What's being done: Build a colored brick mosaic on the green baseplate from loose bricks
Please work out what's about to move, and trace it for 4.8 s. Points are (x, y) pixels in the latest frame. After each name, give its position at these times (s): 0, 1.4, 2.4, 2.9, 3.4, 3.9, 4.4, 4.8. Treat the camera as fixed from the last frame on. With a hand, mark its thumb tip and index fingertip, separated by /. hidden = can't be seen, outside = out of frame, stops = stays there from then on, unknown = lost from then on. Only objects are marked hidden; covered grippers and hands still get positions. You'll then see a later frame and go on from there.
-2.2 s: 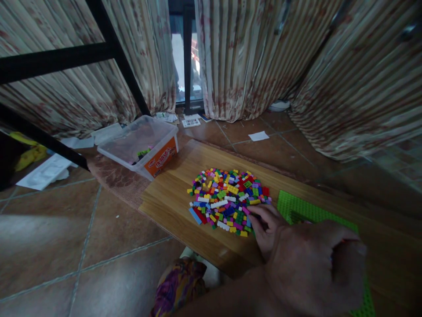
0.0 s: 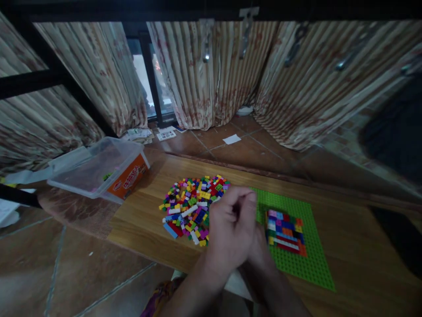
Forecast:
small purple brick: hidden hidden hidden hidden hidden (227, 202) (249, 210) (256, 212)
left hand: (253, 196)/(259, 203) (266, 221)/(271, 213) (166, 194)/(170, 191) (173, 201)/(182, 197) (176, 197)/(181, 198) (228, 197)/(225, 197) (249, 211)/(244, 212) (258, 214)/(246, 217)
right hand: (238, 215)/(244, 209) (277, 222)/(271, 220) (227, 221)/(224, 221) (229, 221)/(225, 222) (228, 221)/(223, 224) (233, 216)/(231, 208) (251, 214)/(245, 210) (259, 217)/(251, 215)

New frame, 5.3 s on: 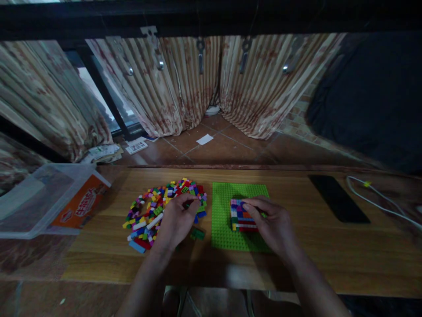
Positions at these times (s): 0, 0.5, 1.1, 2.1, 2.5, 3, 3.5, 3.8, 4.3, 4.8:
left hand: (200, 201)/(201, 205) (178, 205)/(183, 202) (184, 205)/(187, 206) (188, 206)/(190, 204) (185, 204)/(188, 205) (136, 205)/(141, 203) (129, 221)/(130, 221) (154, 212)/(158, 212) (209, 218)/(211, 213) (215, 223)/(213, 216)
right hand: (245, 205)/(238, 206) (235, 210)/(232, 213) (235, 210)/(233, 214) (233, 210)/(232, 213) (235, 205)/(235, 206) (233, 208)/(234, 208) unknown

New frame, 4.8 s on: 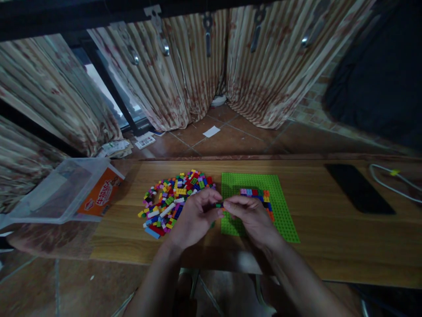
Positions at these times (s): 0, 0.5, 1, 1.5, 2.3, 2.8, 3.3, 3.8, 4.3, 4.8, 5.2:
small dark green brick: (218, 205) (206, 196) (205, 195) (204, 195) (204, 196) (209, 196) (220, 199) hidden hidden hidden hidden
small orange brick: hidden hidden hidden hidden hidden (214, 199) (217, 202) (219, 206) (209, 212) (204, 212) hidden
left hand: (226, 211)/(223, 205) (210, 201)/(212, 197) (210, 200)/(213, 196) (208, 200)/(212, 196) (208, 199)/(212, 195) (212, 203)/(216, 196) (224, 205)/(224, 200) (201, 203)/(208, 202) (175, 198)/(183, 197) (151, 198)/(151, 196) (151, 197)/(152, 196)
right hand: (222, 204)/(222, 208) (254, 192)/(253, 192) (249, 199)/(244, 199) (248, 199)/(245, 199) (247, 199)/(246, 201) (249, 196)/(249, 198) (223, 202)/(222, 201) (218, 208)/(218, 207) (210, 213)/(207, 211) stops

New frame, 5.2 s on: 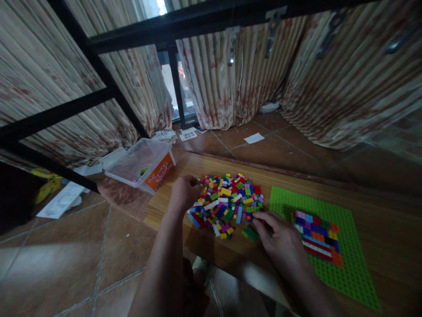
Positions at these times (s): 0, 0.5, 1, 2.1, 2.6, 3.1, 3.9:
left hand: (199, 185)/(199, 185) (196, 181)/(198, 182) (197, 189)/(195, 190) (314, 232)/(302, 221) (299, 227)/(298, 217) (305, 235)/(305, 224) (301, 236)/(304, 224)
right hand: (257, 220)/(252, 218) (257, 220)/(251, 218) (255, 219)/(248, 220) (306, 230)/(298, 219) (312, 225)/(307, 217) (310, 224)/(309, 215) (312, 224)/(311, 226)

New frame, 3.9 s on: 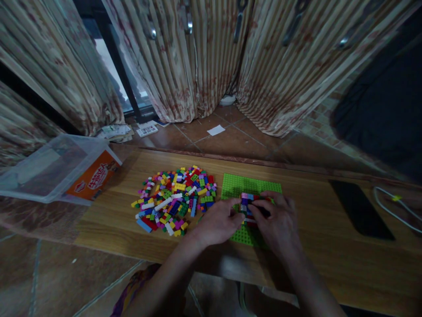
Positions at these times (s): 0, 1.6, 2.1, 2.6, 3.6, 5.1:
left hand: (242, 217)/(247, 205) (219, 196)/(226, 194) (175, 182)/(181, 186) (176, 185)/(181, 185) (197, 185)/(198, 185) (240, 205)/(244, 202)

